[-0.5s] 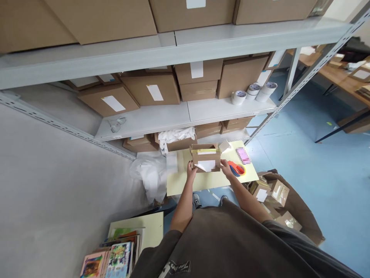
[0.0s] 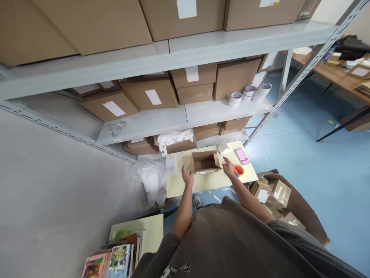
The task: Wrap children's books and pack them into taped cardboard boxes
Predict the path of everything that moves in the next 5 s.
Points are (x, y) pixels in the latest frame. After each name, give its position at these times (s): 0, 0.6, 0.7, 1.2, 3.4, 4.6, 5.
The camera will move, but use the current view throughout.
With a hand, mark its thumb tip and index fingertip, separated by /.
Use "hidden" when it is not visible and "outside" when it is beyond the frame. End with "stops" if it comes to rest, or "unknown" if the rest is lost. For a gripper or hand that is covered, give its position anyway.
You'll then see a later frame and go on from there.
white wrapped book: (171, 164) (171, 164) (171, 164) (171, 164) (184, 160) (210, 163) (210, 163)
left hand: (194, 171)/(189, 162) (204, 177)/(199, 171) (204, 176)/(199, 172) (201, 174)/(199, 173) (182, 163)/(180, 164) (198, 168)/(195, 164) (207, 180)/(202, 166)
right hand: (222, 165)/(220, 158) (213, 171)/(212, 157) (213, 171)/(212, 156) (215, 170)/(210, 156) (190, 159)/(188, 156) (223, 158)/(222, 150) (222, 166)/(224, 155)

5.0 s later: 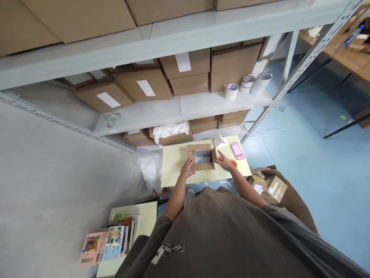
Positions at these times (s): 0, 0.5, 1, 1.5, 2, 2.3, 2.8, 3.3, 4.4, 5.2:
orange and blue tape dispenser: (233, 164) (233, 164) (233, 164) (233, 164) (233, 164) (226, 161) (225, 162) (213, 153) (204, 158) (209, 156)
left hand: (198, 174)/(194, 160) (192, 161)/(188, 154) (194, 160)/(192, 144) (194, 161)/(193, 154) (196, 163)/(192, 154) (195, 164)/(191, 154) (195, 164)/(190, 155) (195, 163)/(192, 154) (193, 153)/(195, 155) (177, 156)/(181, 157)
right hand: (214, 161)/(217, 150) (210, 161)/(209, 155) (208, 156)/(211, 142) (210, 160)/(205, 152) (217, 160)/(219, 151) (229, 162)/(230, 156) (224, 167)/(225, 164) (213, 159)/(215, 155) (201, 161)/(204, 160) (205, 157)/(212, 157)

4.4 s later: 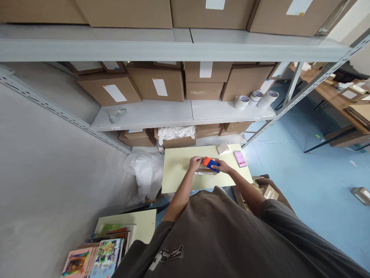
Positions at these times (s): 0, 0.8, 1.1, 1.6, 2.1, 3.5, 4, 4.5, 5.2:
small cardboard box: (205, 168) (205, 168) (205, 168) (206, 165) hidden (216, 163) (206, 161) (198, 164) (220, 166)
orange and blue tape dispenser: (211, 164) (216, 161) (216, 162) (216, 161) (240, 166) (224, 162) (226, 164) (199, 162) (242, 169)
left hand: (203, 157)/(204, 160) (184, 160)/(187, 161) unknown
right hand: (211, 166)/(212, 165) (214, 162)/(221, 162) (214, 163)/(221, 163) (214, 162)/(220, 163) (235, 166)/(241, 166) (222, 163)/(229, 162) (223, 164)/(230, 165) (197, 163)/(203, 160) (238, 168)/(246, 170)

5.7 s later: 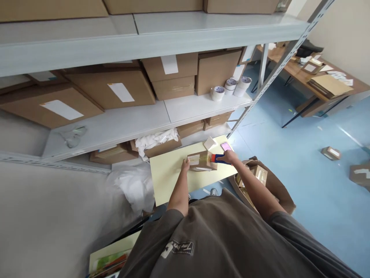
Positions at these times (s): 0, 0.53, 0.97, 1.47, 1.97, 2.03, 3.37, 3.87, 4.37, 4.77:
small cardboard box: (200, 161) (189, 163) (191, 162) (189, 163) (190, 163) (189, 162) (190, 159) (193, 161) stops
orange and blue tape dispenser: (219, 158) (188, 160) (218, 156) (213, 163) (219, 164) stops
folded stack of white labels: (210, 144) (210, 144) (210, 144) (210, 144) (210, 144) (210, 144) (210, 144) (210, 144) (212, 143) (217, 144)
left hand: (189, 157)/(187, 158) (180, 156)/(182, 158) (183, 157)/(183, 158) (182, 157)/(182, 159) (183, 156)/(183, 158) (183, 156)/(183, 158) (187, 168)/(187, 168) (199, 152)/(196, 148) (215, 140)/(212, 140) (216, 140)/(213, 140)
right hand: (216, 159)/(223, 159) (187, 163)/(192, 156) (214, 159)/(219, 153) (210, 163)/(212, 163) unknown

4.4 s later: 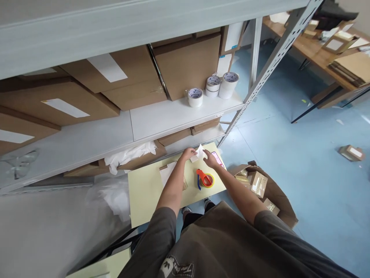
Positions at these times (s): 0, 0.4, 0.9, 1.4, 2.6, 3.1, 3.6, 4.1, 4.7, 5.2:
white shipping label: (198, 152) (196, 155) (195, 153) (190, 158) (172, 162) (180, 165) (184, 175) (186, 172) (184, 174) (183, 176)
folded stack of white labels: (197, 156) (202, 158) (218, 152) (198, 156) stops
right hand: (203, 159)/(201, 150) (200, 155)/(200, 154) (214, 148)/(215, 149) (197, 155)/(191, 153) (186, 172)/(187, 172) (186, 172)/(187, 173) (185, 175)/(186, 176) (187, 177)/(189, 178) (185, 181)/(186, 182) (183, 180)/(187, 181)

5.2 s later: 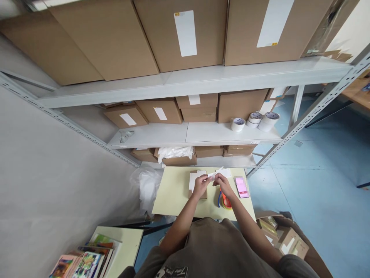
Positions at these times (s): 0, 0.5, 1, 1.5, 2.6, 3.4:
white shipping label: (213, 175) (206, 177) (175, 167) (154, 170) (194, 182) (199, 183)
label backing paper: hidden (216, 175) (202, 173) hidden hidden hidden
left hand: (213, 177)/(209, 184) (204, 174)/(202, 181) (173, 168)/(175, 171) (151, 174)/(154, 176) (191, 190)/(191, 195) (198, 194)/(196, 195)
right hand: (214, 178)/(215, 181) (215, 178)/(219, 182) (206, 172)/(208, 170) unknown

